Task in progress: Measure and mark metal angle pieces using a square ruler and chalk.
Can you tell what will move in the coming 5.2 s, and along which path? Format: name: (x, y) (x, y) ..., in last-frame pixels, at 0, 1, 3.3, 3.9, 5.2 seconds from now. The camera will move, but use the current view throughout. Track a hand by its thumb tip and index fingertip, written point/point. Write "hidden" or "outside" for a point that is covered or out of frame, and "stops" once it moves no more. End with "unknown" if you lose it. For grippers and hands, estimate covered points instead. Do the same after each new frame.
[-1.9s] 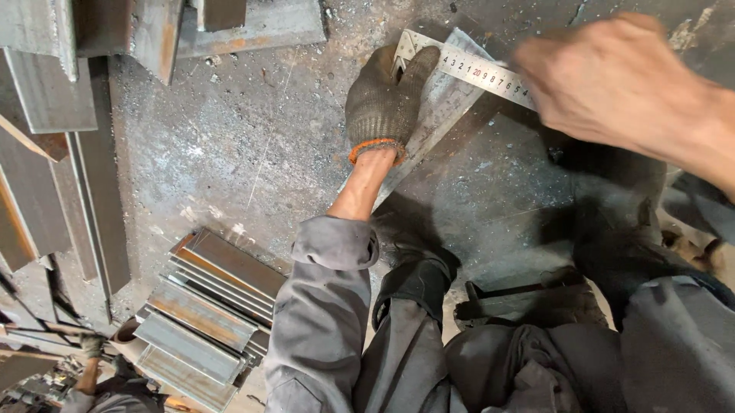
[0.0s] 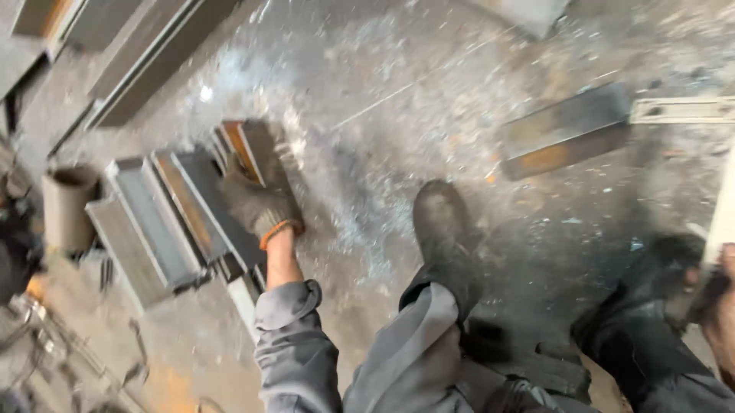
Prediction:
steel square ruler: (718, 172) (609, 192) (709, 176) (713, 176) outside
gray-brown steel angle piece: (260, 166) (327, 173) stops
light gray steel angle piece: hidden outside (489, 129) (524, 134) (503, 108)
left hand: (288, 161)/(257, 157) outside (479, 169)/(461, 129) (479, 163)/(535, 86) (475, 107)/(460, 113)
right hand: outside/(714, 256) (670, 263)/(678, 259) (706, 256)/(680, 256) (708, 257)/(686, 253) (715, 278)/(701, 279)

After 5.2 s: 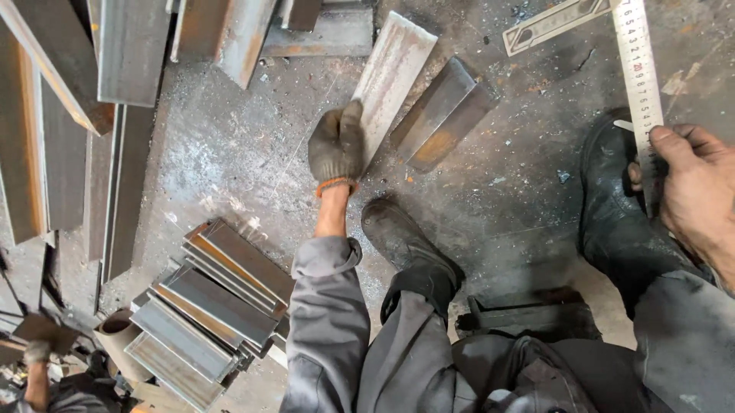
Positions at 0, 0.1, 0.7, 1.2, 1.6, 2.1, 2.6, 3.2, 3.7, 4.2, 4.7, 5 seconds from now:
steel square ruler: (633, 46) (637, 51) (656, 56) (572, 64) (502, 157) (469, 118) (470, 114) (467, 118) (466, 120) (466, 120) (475, 141) (493, 86)
white chalk stick: (624, 125) (625, 124) (633, 111) (646, 108) (604, 107) (554, 105) (550, 114) (545, 96) (532, 88) (535, 93) (526, 139) (550, 131)
light gray steel angle piece: (385, 92) (386, 90) (454, 116) (455, 102) stops
left hand: (357, 106)/(353, 115) (357, 106)/(355, 118) (419, 128)/(408, 136) (404, 125)/(386, 112) (451, 176)/(451, 170) (423, 158)/(417, 157) (424, 155)/(414, 155) (426, 157)/(416, 157) (425, 158)/(417, 156) (425, 159)/(416, 157) (471, 136)/(447, 147) (462, 70)/(437, 43)
right hand: (658, 136)/(649, 143) (661, 134)/(651, 140) (669, 122)/(662, 133) (646, 125)/(649, 124) (548, 135)/(552, 132) (567, 98)/(568, 94) (555, 110)/(548, 64) (551, 105)/(558, 91) (543, 100)/(559, 102) (549, 105)/(562, 109) (544, 145)/(550, 134) (555, 137)/(567, 131)

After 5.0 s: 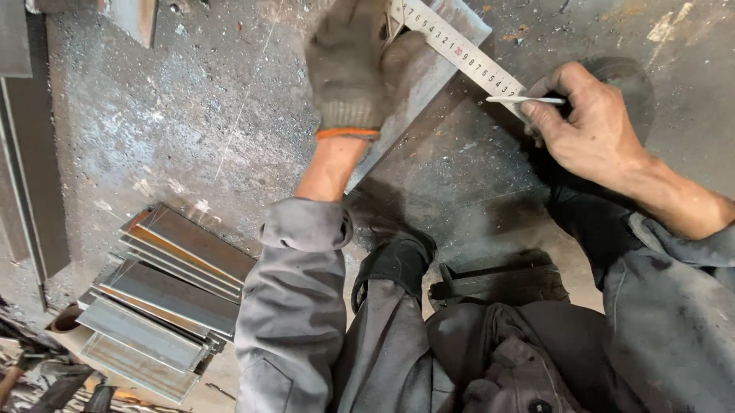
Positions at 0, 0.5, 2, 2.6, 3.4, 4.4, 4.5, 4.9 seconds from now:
steel square ruler: (457, 50) (459, 46) (467, 50) (464, 58) (431, 68) (429, 89) (435, 95) (438, 50)
white chalk stick: (519, 100) (518, 106) (451, 4) (500, 14) (580, 29) (525, 100) (527, 106) (548, 72)
left hand: (423, 33)/(391, 1) (405, 31)/outside (409, 31)/outside (372, 46)/(350, 24) (338, 91)/(328, 86) (350, 130)/(338, 128) (342, 148)/(334, 146) (380, 38)/(362, 32)
right hand: (525, 106)/(536, 98) (524, 112)/(533, 106) (486, 12)/(495, 12) (572, 85)/(571, 67) (595, 66)/(584, 32) (543, 111)/(542, 100) (544, 113)/(546, 102) (567, 86)/(572, 72)

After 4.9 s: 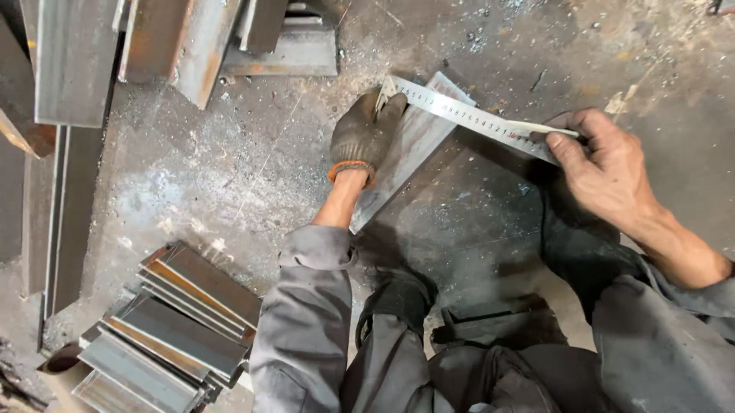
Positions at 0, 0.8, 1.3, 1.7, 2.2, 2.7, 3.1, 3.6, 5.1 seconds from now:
white chalk stick: (537, 127) (543, 125) (513, 109) (512, 105) (478, 78) (479, 83) (479, 82) (469, 83) (505, 169)
left hand: (402, 99)/(387, 95) (405, 93)/(388, 97) (407, 94)/(391, 97) (408, 95)/(393, 97) (409, 94)/(394, 97) (409, 94)/(394, 98) (410, 93)/(394, 95) (409, 95)/(394, 99) (407, 113)/(387, 101)
right hand: (553, 138)/(557, 127) (557, 134)/(561, 129) (532, 116)/(537, 112) (528, 113)/(536, 110) (494, 86)/(496, 80) (497, 89)/(494, 82) (498, 90)/(497, 81) (490, 89)/(492, 87) (524, 172)/(520, 162)

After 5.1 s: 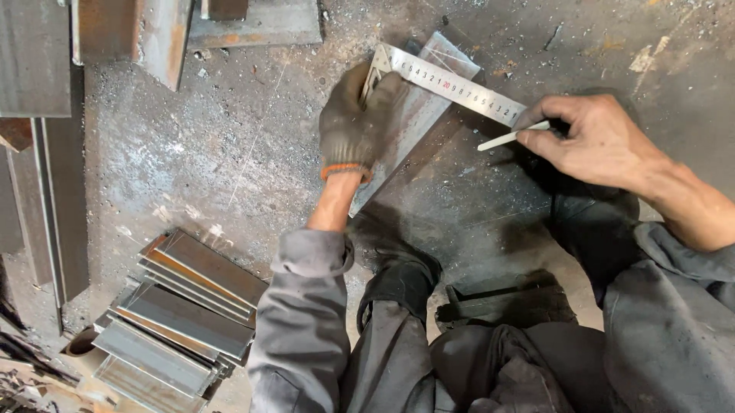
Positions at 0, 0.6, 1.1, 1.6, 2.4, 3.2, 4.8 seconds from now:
steel square ruler: (448, 86) (573, 50) (510, 5) outside (514, 43) (531, 36) (552, 82)
white chalk stick: (508, 138) (561, 111) (554, 99) (550, 91) (519, 130) (544, 122) (540, 96)
light gray steel angle piece: (411, 120) (420, 119) (360, 148) (123, 363) (216, 246) stops
rust-streaked steel angle piece: (136, 37) (136, 37) hidden hidden (143, 24) (247, 165) (264, 160)
left hand: (395, 80)/(373, 68) (431, 174)/(377, 111) (370, 214)/(320, 183) (182, 282)/(153, 293) (170, 78)/(170, 87) (255, 192)/(259, 189) (263, 167)/(290, 151)
right hand: (528, 141)/(524, 130) (587, 116)/(587, 121) unknown

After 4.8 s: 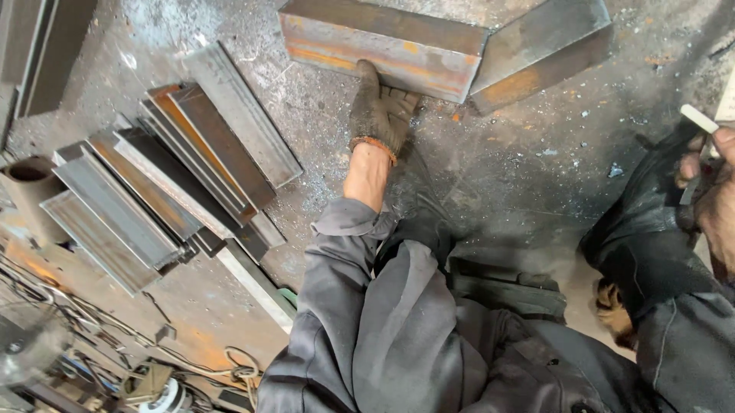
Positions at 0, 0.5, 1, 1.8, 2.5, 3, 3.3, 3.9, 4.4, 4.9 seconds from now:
steel square ruler: (726, 109) (728, 108) outside outside outside outside outside outside (589, 144) (585, 123)
white chalk stick: (699, 118) (706, 126) (698, 135) (684, 141) (695, 150) (716, 150) (710, 151) (721, 159) (687, 144) (656, 127)
rust-streaked steel angle piece: (382, 48) (384, 61) (385, 81) (475, 107) (447, 101) (466, 103) (485, 119) (567, 92) stops
left hand: (361, 59)/(391, 55) (354, 62)/(384, 59) (329, 84)/(365, 75) (462, 106)/(458, 131) (417, 84)/(438, 109) (479, 101)/(512, 63) (478, 154)/(487, 84) (588, 134)/(575, 52) (515, 156)/(516, 156) (525, 143)/(504, 136)
right hand: (717, 140)/(705, 144) (730, 151)/(714, 156) (713, 170)/(692, 174) (712, 153)/(704, 160) (719, 169)/(713, 177) outside outside/(731, 169) outside (681, 155)/(683, 152) (676, 135)/(678, 128)

